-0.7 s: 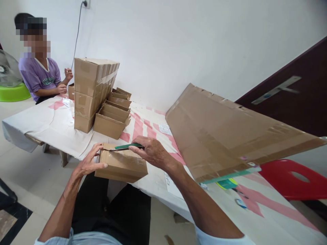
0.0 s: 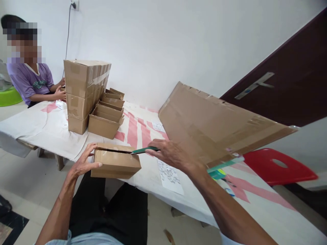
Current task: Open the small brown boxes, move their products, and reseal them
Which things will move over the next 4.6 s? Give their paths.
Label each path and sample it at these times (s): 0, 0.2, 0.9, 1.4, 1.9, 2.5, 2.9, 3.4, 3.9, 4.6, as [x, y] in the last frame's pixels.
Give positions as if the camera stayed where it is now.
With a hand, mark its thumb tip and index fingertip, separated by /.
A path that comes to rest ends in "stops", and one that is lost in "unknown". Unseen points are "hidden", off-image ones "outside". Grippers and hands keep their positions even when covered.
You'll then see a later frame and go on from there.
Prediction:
small brown cardboard box: [115, 162] [116, 160] [117, 154] [117, 153] [119, 159] [121, 158] [124, 157] [115, 157] [101, 149] [102, 149]
green utility knife: [144, 150] [157, 146] [151, 156] [147, 163] stops
left hand: [101, 164]/[101, 147] [102, 163]/[102, 143] [105, 153]/[102, 135] [103, 155]/[102, 134] [104, 169]/[103, 141] [106, 174]/[99, 141] [108, 176]/[103, 145] [99, 163]/[101, 142] [84, 156]/[85, 135] [81, 155]/[82, 136]
right hand: [146, 148]/[149, 152] [162, 150]/[158, 151] [132, 149]/[130, 143] [132, 148]/[130, 142] [139, 171]/[135, 176] [143, 170]/[143, 172] [148, 170]/[149, 171] [130, 173]/[130, 170] [134, 181]/[134, 175] [129, 161]/[126, 155]

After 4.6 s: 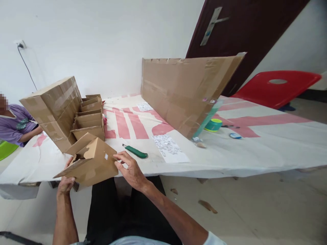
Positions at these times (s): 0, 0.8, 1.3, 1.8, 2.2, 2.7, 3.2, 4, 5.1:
small brown cardboard box: [91, 162] [88, 162] [100, 165] [105, 167] [110, 169] [109, 167] [108, 170] [112, 161] [107, 162]
colorful printed snack packet: [95, 168] [95, 168] [95, 168] [95, 168] [95, 168] [95, 168] [95, 168] [102, 148] [93, 145]
left hand: [74, 177]/[73, 158] [74, 178]/[73, 159] [83, 179]/[80, 157] [80, 179]/[86, 158] [93, 183]/[89, 155] [93, 182]/[87, 153] [93, 188]/[86, 158] [99, 160]/[90, 144] [86, 142]/[87, 144]
right hand: [117, 162]/[111, 158] [109, 162]/[102, 156] [121, 150]/[118, 152] [118, 165]/[116, 157] [129, 153]/[120, 146] [127, 159]/[124, 155] [122, 163]/[118, 159] [121, 127]/[126, 130] [105, 138]/[109, 142]

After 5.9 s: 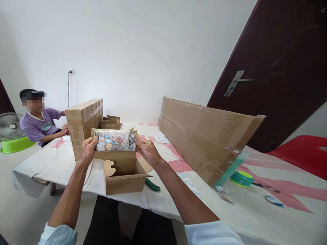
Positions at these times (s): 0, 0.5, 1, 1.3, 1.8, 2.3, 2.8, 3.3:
small brown cardboard box: [126, 175] [126, 175] [126, 175] [126, 175] [124, 177] [135, 180] [136, 177] hidden
colorful printed snack packet: [114, 140] [112, 143] [110, 147] [90, 146] [78, 152] [97, 160] [107, 160] [107, 163]
left hand: [98, 136]/[101, 141] [104, 145]/[103, 142] [99, 147]/[99, 147] [79, 149]/[80, 148] [68, 156]/[67, 156] [89, 159]/[88, 162] [101, 157]/[100, 161] [101, 169]/[100, 163]

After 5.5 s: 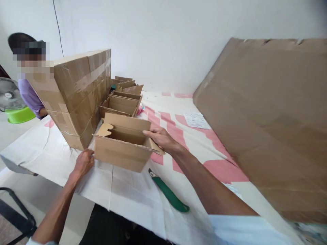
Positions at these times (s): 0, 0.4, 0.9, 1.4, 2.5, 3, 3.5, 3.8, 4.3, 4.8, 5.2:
small brown cardboard box: [124, 143] [111, 130] [110, 124] stops
green utility knife: [169, 193] [169, 193] [161, 180] [175, 192] [146, 241] [171, 209] [189, 211] [189, 211] [189, 211] [176, 203] [166, 190]
left hand: [93, 156]/[95, 155] [110, 152]/[112, 148] [111, 152]/[116, 144] [130, 196]/[134, 187] [133, 219]/[126, 217] [110, 197]/[105, 201] [117, 201]/[117, 190] [110, 201]/[113, 190] [104, 214]/[109, 203] [101, 219]/[105, 211] [106, 193]/[110, 189]
right hand: [141, 132]/[146, 137] [134, 118]/[134, 118] [162, 191]/[163, 185] [183, 198]/[174, 202] outside [179, 223]/[169, 217] [209, 212]/[203, 199] outside outside/[242, 234] [176, 207]/[175, 198] [168, 195]/[165, 186]

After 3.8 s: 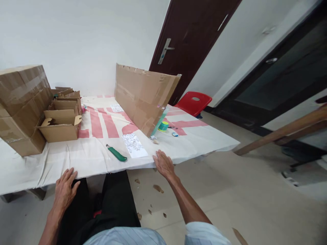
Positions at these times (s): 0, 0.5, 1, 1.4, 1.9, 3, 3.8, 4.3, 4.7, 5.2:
green utility knife: [117, 154] [117, 154] [114, 157] [107, 153] [113, 149] [112, 148] [112, 150] [112, 150] [110, 153] [110, 153]
small clear plastic packet: [154, 140] [154, 140] [154, 140] [154, 140] [154, 140] [154, 140] [154, 140] [154, 138] [142, 146] [126, 155]
left hand: [76, 181]/[77, 173] [73, 193]/[75, 182] [71, 196]/[73, 188] [70, 174]/[73, 171] [100, 157]/[103, 155] [119, 155]/[120, 151] [111, 149]/[113, 148] [111, 150]/[113, 149] [125, 156]/[127, 151] [126, 158]/[125, 157]
right hand: [155, 156]/[154, 152] [140, 158]/[140, 155] [116, 160]/[115, 157] [110, 155]/[108, 152] [132, 149]/[129, 148] [142, 147]/[144, 145] [137, 145]/[133, 145] [152, 137]/[154, 139] [146, 145]/[143, 146] [133, 154]/[129, 150]

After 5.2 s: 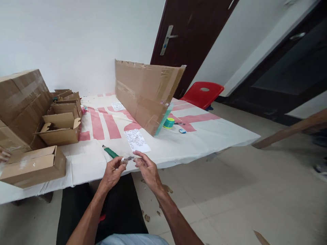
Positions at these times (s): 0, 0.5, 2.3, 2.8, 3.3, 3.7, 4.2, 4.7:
small brown cardboard box: [35, 167] [35, 167] [35, 167] [35, 167] [47, 175] [77, 173] [81, 173] [82, 173]
small clear plastic packet: [128, 160] [117, 168] hidden [147, 149] stops
left hand: [127, 163]/[127, 162] [115, 168]/[115, 172] [96, 185]/[99, 178] [50, 183]/[53, 180] [27, 178]/[23, 176] [56, 176]/[52, 166] [62, 178]/[63, 168] [66, 182]/[63, 169]
right hand: [135, 158]/[131, 153] [122, 165]/[122, 169] unknown

